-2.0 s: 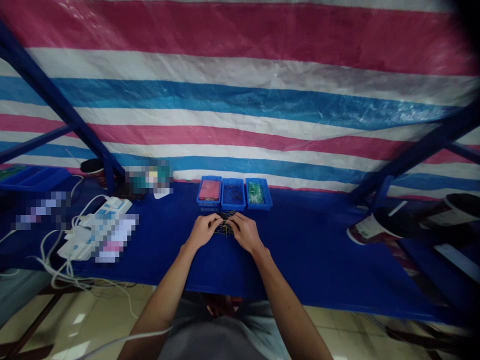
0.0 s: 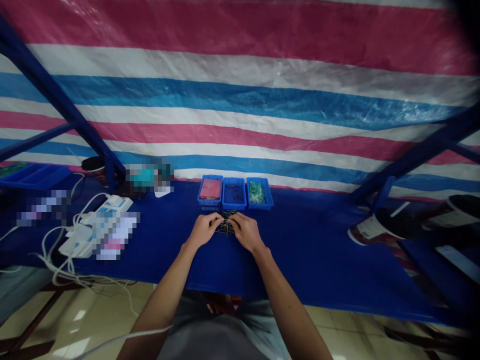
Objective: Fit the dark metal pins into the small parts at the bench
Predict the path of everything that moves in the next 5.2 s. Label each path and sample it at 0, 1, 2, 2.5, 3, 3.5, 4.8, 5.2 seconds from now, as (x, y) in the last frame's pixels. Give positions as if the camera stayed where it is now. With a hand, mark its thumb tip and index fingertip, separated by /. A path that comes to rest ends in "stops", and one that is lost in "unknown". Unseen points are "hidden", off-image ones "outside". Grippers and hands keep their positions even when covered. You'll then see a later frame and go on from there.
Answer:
right hand: (230, 220)/(227, 221) (232, 219)/(227, 220) (232, 221)/(228, 221) (231, 220)/(228, 221) (231, 219)/(229, 222) (233, 219)/(230, 220) (254, 240)/(253, 244) (252, 237)/(250, 241)

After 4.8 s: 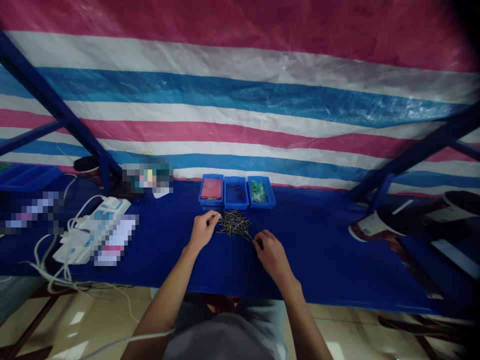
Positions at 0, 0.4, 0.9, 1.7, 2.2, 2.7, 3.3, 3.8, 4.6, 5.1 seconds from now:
thin dark metal pin: (251, 239) (251, 238) (249, 230) (257, 202) (292, 247) (267, 221) (264, 216) (225, 214) stops
right hand: (257, 240)/(256, 244) (255, 237)/(253, 241) (252, 231)/(251, 233) (255, 204)/(253, 205) (289, 253)/(287, 251) (262, 227)/(261, 223) (261, 222)/(258, 220) (229, 214)/(225, 217) (228, 217)/(225, 219) (230, 217)/(223, 213)

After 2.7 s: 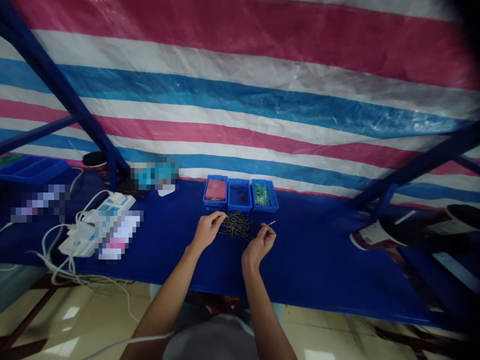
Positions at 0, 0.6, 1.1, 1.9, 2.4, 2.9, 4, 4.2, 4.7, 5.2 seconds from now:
thin dark metal pin: (270, 224) (267, 219) (228, 215) (227, 217) stops
right hand: (265, 230)/(263, 226) (264, 224)/(261, 223) (233, 215)/(228, 218) (231, 218)/(228, 220) (234, 218)/(227, 214) (232, 220)/(229, 221) stops

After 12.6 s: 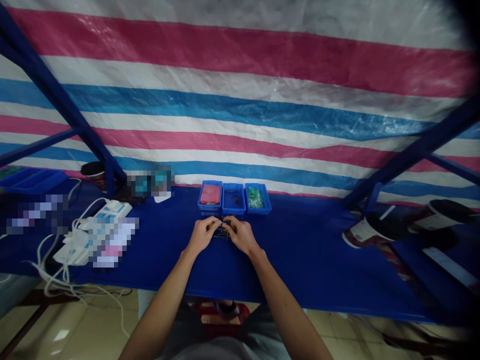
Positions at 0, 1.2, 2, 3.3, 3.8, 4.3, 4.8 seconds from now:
thin dark metal pin: (222, 222) (223, 224) (223, 223) (223, 223) (222, 223) (225, 221) (236, 199)
right hand: (225, 224)/(223, 221) (227, 224)/(223, 226) (227, 223)/(224, 225) (228, 222)/(224, 225) (227, 222)/(223, 223) (230, 221)/(226, 223) (241, 202)/(240, 196)

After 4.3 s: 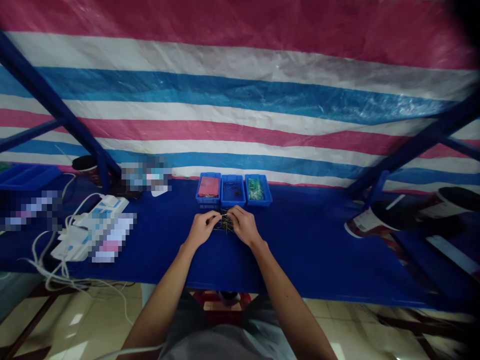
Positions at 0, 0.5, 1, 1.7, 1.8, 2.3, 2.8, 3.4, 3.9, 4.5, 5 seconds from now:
thin dark metal pin: (224, 214) (236, 191) hidden hidden hidden hidden hidden hidden hidden hidden hidden
thin dark metal pin: hidden hidden hidden hidden hidden (258, 229) (246, 225) (238, 227) (223, 214) stops
right hand: (229, 213)/(225, 216) (240, 194)/(240, 188) (252, 218)/(248, 216) (251, 218)/(247, 218) (251, 219)/(248, 220) (263, 225)/(264, 228) (249, 224)/(248, 228) (239, 226)/(238, 230) (228, 214)/(224, 216) (223, 214)/(217, 215) (226, 215)/(218, 215)

